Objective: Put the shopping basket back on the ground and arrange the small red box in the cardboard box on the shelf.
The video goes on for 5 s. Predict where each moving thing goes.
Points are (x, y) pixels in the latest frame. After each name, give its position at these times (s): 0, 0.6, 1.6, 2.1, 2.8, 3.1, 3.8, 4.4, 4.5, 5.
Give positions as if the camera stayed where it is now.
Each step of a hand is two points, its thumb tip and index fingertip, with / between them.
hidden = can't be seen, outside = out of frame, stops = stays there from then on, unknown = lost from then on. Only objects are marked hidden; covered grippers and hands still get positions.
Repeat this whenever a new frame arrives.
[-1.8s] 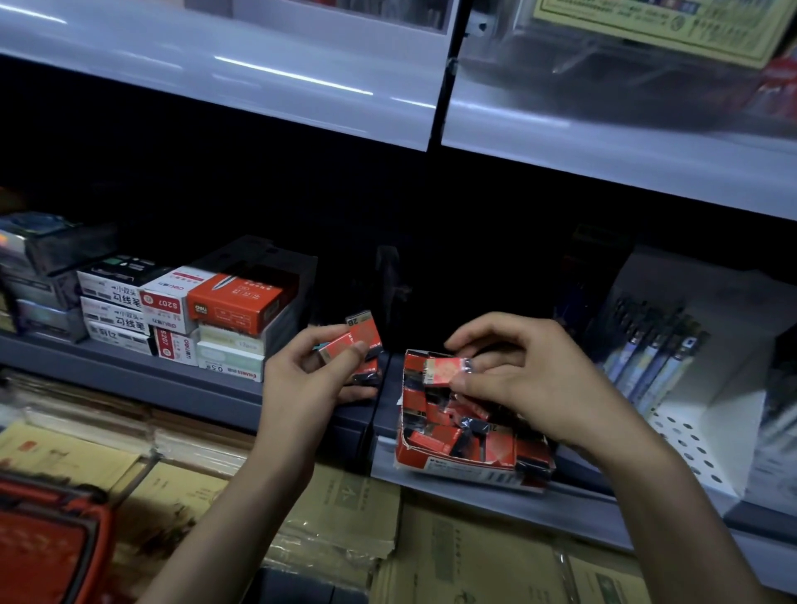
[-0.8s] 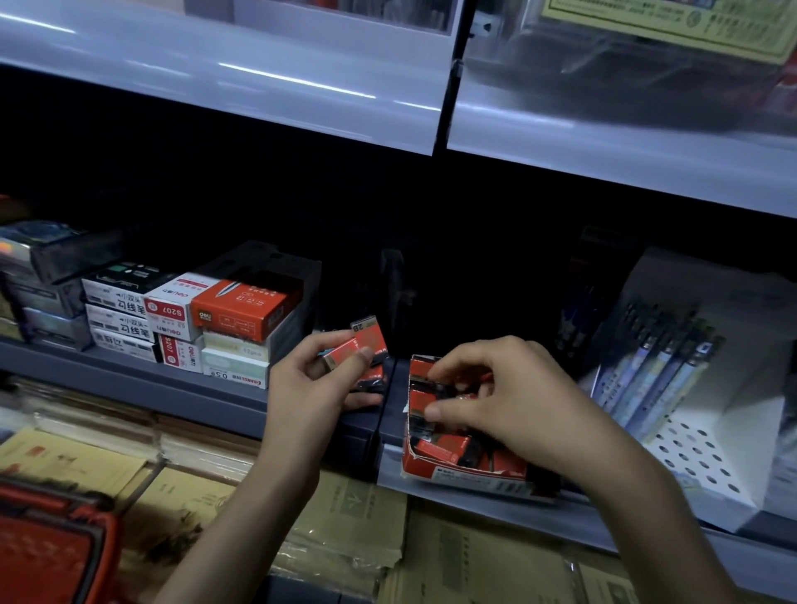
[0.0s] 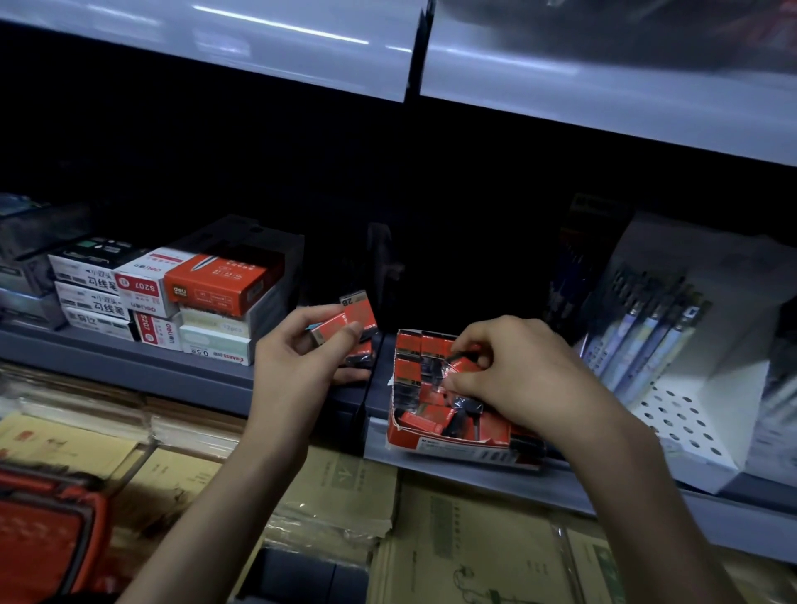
small red box: (461, 375) (472, 380) (488, 332) hidden hidden hidden hidden hidden hidden hidden
small red box: hidden hidden hidden hidden (466, 369) (479, 348) (456, 369) (441, 375) (438, 375) (431, 384)
right hand: (441, 375)/(448, 344) (456, 387)/(461, 366) (479, 343)/(473, 304) (478, 357)/(466, 339) (480, 370)/(462, 368) (500, 337)/(489, 351) (467, 360)/(458, 357) (460, 378)/(449, 363) (455, 385)/(449, 369) (442, 387)/(439, 384)

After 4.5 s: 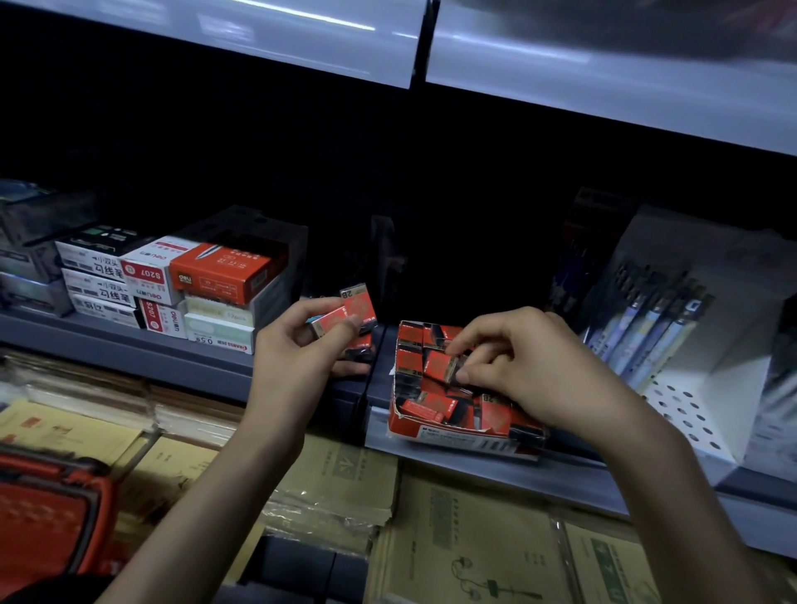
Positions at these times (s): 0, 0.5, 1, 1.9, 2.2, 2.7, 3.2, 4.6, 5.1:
small red box: (458, 391) (460, 380) (461, 370) (436, 366) (435, 364) (435, 364) (435, 364) hidden hidden
right hand: (457, 375)/(450, 360) (443, 377)/(441, 375) (452, 380)/(481, 366) (436, 351)/(443, 361) (426, 382)/(434, 362) (408, 381)/(432, 358) (481, 329)/(464, 298) (461, 379)/(456, 377) (504, 375)/(504, 376)

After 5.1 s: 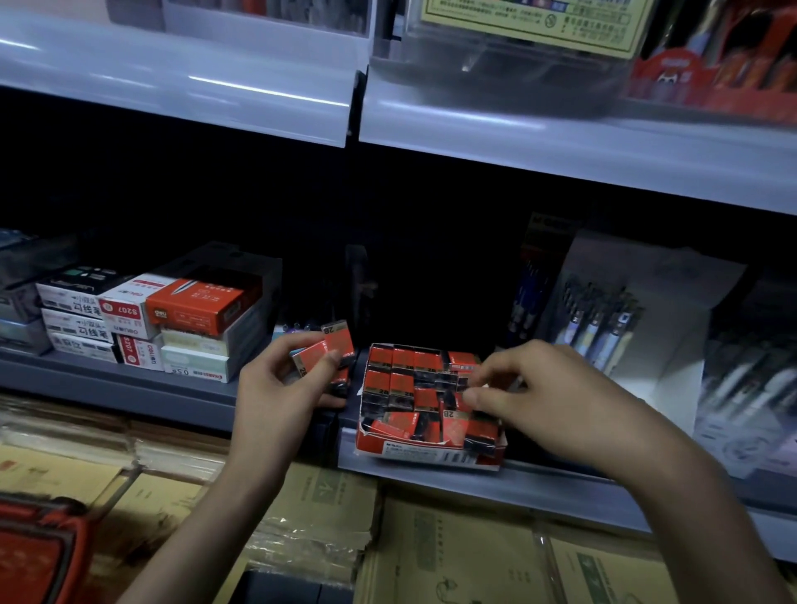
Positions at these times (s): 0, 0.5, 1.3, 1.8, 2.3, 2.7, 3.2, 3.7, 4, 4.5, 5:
small red box: (482, 432) (479, 426) (448, 373) (436, 379) (436, 381) (425, 397) (423, 389) (425, 388) (425, 388) (425, 388) hidden
small red box: hidden hidden hidden hidden hidden hidden hidden (463, 401) (460, 400) (458, 367) (412, 381)
right hand: (460, 390)/(462, 391) (452, 436)/(463, 403) (456, 370)/(441, 344) (438, 375)/(432, 358) (441, 376)/(440, 357) (424, 381)/(442, 367) (420, 398)/(427, 394) (488, 375)/(473, 377) (463, 394)/(464, 397) (457, 377)/(463, 368) (452, 376)/(452, 368)

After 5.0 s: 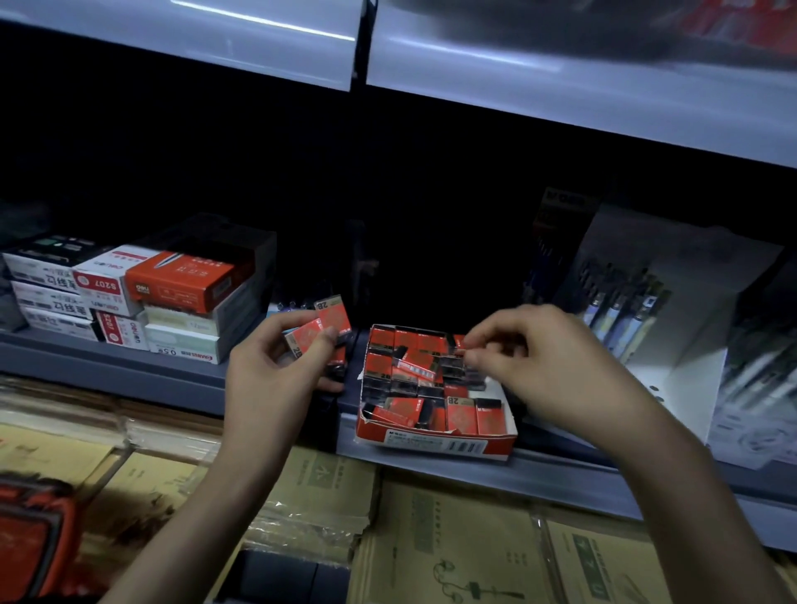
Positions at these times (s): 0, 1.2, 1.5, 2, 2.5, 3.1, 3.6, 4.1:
small red box: (489, 417) (489, 417) (491, 419) (479, 420) (493, 410) (458, 373) stops
right hand: (460, 361)/(459, 352) (454, 382)/(459, 388) (467, 394)/(464, 388) (461, 433)/(470, 405) (493, 398)/(489, 386) (463, 346)/(455, 345) (449, 393)/(452, 375) (460, 428)/(487, 422)

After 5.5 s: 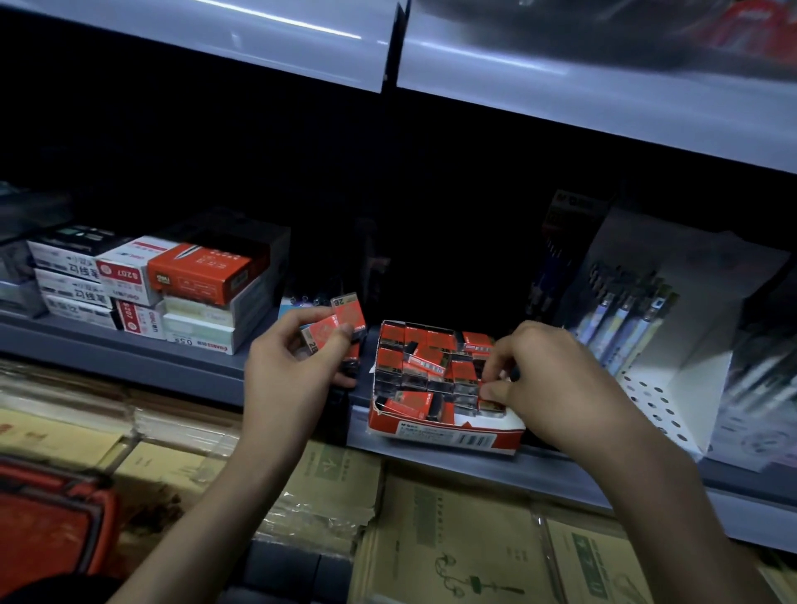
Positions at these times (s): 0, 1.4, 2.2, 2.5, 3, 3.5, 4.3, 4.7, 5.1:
small red box: hidden hidden (487, 355) (491, 363) (487, 367) (477, 369) (478, 373) (463, 371) (463, 371)
right hand: (480, 383)/(485, 382) (469, 378)/(508, 383) (506, 348)/(508, 365) (508, 356)/(512, 374) (504, 356)/(507, 376) (494, 359)/(499, 381) (500, 359)/(503, 378) (496, 378)/(497, 375) (487, 386)/(483, 380)

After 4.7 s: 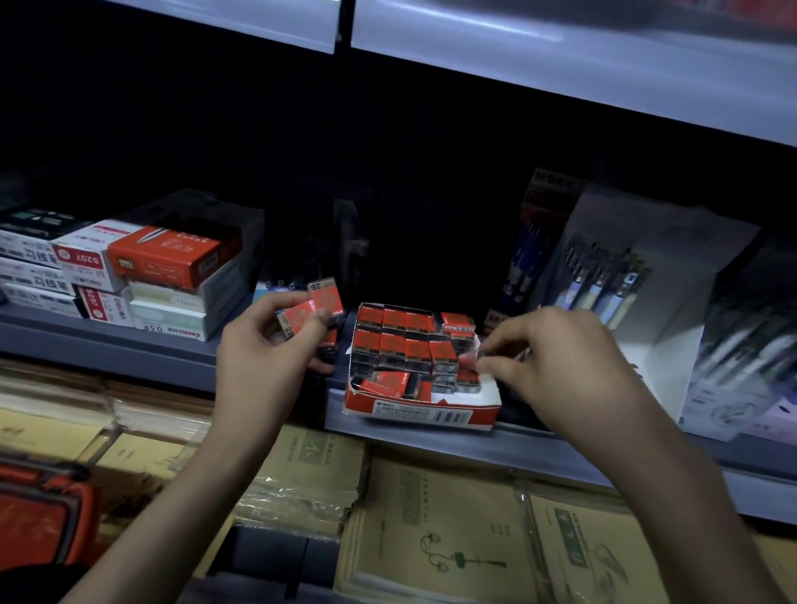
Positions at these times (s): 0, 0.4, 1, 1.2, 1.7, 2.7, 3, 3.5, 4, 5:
small red box: (392, 381) (392, 381) (392, 381) (392, 381) (392, 381) (390, 381) (390, 379) (389, 372) (416, 330) (418, 325)
right hand: (473, 357)/(474, 355) (464, 365)/(460, 360) (458, 319)/(459, 294) (461, 324)/(455, 300) (472, 341)/(490, 335) (381, 381)/(406, 393) (392, 385)/(404, 375) (377, 392)/(378, 359) (416, 330)/(415, 309) (402, 392)/(441, 394)

